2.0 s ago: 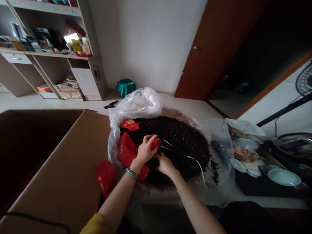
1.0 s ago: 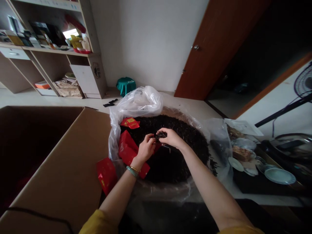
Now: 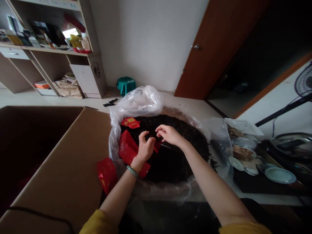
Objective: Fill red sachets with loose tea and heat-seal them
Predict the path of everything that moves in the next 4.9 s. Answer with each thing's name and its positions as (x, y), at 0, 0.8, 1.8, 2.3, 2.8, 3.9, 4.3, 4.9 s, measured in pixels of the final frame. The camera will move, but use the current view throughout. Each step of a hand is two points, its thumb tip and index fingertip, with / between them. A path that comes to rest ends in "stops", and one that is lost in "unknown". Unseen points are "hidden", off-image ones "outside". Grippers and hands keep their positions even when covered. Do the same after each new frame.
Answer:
red tea sachet with gold label: (157, 146) (155, 143) (155, 143) (153, 150) (152, 153) (159, 150) (155, 150) (151, 145)
left hand: (152, 141)/(154, 140) (158, 149)/(154, 134) (159, 146)/(159, 138) (158, 143)/(158, 141) (155, 138)/(157, 142) (156, 140)/(154, 143) (155, 139)/(154, 141) (152, 136)/(150, 139)
right hand: (159, 133)/(154, 133) (157, 139)/(151, 128) (156, 134)/(156, 137) (154, 142)/(154, 139) (155, 138)/(157, 143) (157, 136)/(155, 137) (155, 135)/(154, 137) (154, 137)/(153, 132)

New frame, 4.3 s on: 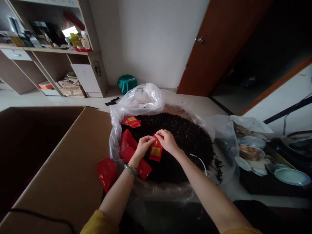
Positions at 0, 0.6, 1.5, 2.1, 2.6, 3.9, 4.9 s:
red tea sachet with gold label: (156, 150) (152, 145) (155, 148) (151, 144) (152, 145) (153, 150) (152, 148)
black corded handheld heat sealer: hidden hidden hidden (169, 144) (170, 136) (159, 138) (166, 133)
left hand: (156, 139)/(155, 140) (153, 135)/(151, 138) (155, 138)/(154, 139) (157, 140)/(157, 136) (160, 143)/(159, 141) (162, 147)/(161, 146) (157, 139)/(155, 140)
right hand: (156, 134)/(155, 137) (155, 137)/(154, 131) (155, 135)/(155, 137) (170, 147)/(169, 136) (167, 142)/(166, 131) (158, 141)/(155, 136) (163, 137)/(163, 130)

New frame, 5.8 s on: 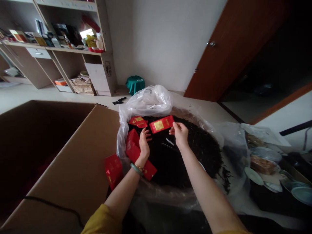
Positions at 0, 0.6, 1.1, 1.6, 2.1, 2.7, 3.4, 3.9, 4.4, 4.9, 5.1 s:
red tea sachet with gold label: (161, 124) (150, 121) stops
red tea sachet with gold label: hidden (149, 170) (150, 169) (163, 145) (163, 150) (163, 157) (164, 159) (163, 159) (161, 162) (161, 163) (169, 153)
left hand: (143, 132)/(145, 127) (142, 133)/(138, 128) (149, 133)/(147, 127) (163, 146)/(158, 140) (165, 150)/(166, 154) (168, 155)/(167, 161) (167, 156)/(165, 163) (166, 155)/(167, 159) (165, 152)/(161, 159) (166, 153)/(165, 158) (164, 151)/(166, 151)
right hand: (172, 122)/(173, 125) (151, 158)/(150, 153) (155, 163)/(154, 164) (164, 159)/(160, 160) (167, 147)/(167, 136) (167, 149)/(168, 150) (171, 153)/(169, 144) (169, 152)/(168, 143) (167, 154)/(167, 144) (169, 152)/(169, 154) (177, 149)/(176, 150)

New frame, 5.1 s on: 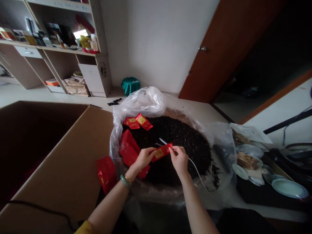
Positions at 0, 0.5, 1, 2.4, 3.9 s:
red tea sachet with gold label: (161, 152) (157, 146) (157, 150) (157, 150) (150, 144)
left hand: (156, 151)/(159, 150) (150, 143)/(152, 142) (148, 142)/(151, 141) (155, 154)/(157, 143) (151, 148)/(150, 140)
right hand: (169, 148)/(168, 150) (162, 146)/(161, 145) (159, 150)/(156, 148) (158, 143)/(150, 149) (152, 164)/(151, 145)

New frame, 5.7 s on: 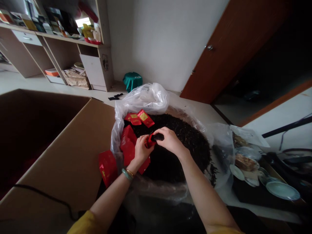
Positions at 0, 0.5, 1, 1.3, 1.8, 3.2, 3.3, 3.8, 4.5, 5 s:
red tea sachet with gold label: (150, 141) (150, 142) (149, 141) (149, 140) (150, 141) (153, 144) (153, 144) (154, 146) (153, 149) (154, 148)
left hand: (151, 145)/(150, 136) (151, 145)/(150, 136) (151, 143)/(148, 136) (151, 143)/(148, 135) (151, 144)/(148, 135) (155, 147)/(151, 139) (155, 147)/(152, 139) (157, 147)/(157, 142) stops
right hand: (158, 139)/(153, 135) (153, 137)/(148, 128) unknown

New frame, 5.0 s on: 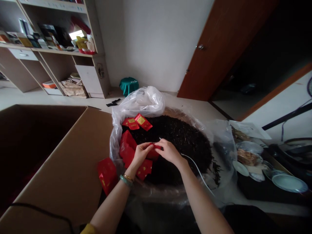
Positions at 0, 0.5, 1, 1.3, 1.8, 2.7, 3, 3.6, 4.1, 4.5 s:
black corded handheld heat sealer: (163, 145) (163, 145) (163, 145) (163, 145) (160, 137) (151, 143) (153, 143) (152, 143) (152, 140) (163, 146)
left hand: (154, 146)/(154, 144) (153, 145)/(152, 146) (159, 152)/(157, 147) (156, 148)/(156, 147) (157, 150)/(156, 148) (158, 151)/(157, 151) (159, 152)/(158, 148) (158, 151)/(156, 152) (155, 146)/(153, 146) (151, 142)/(150, 146)
right hand: (156, 149)/(154, 147) (157, 146)/(156, 142) (156, 141)/(156, 143) (162, 148)/(162, 138) (159, 143)/(158, 133) (154, 148)/(154, 144) (155, 151)/(154, 143) (154, 148)/(154, 145) (155, 148)/(155, 138) (165, 148)/(163, 141)

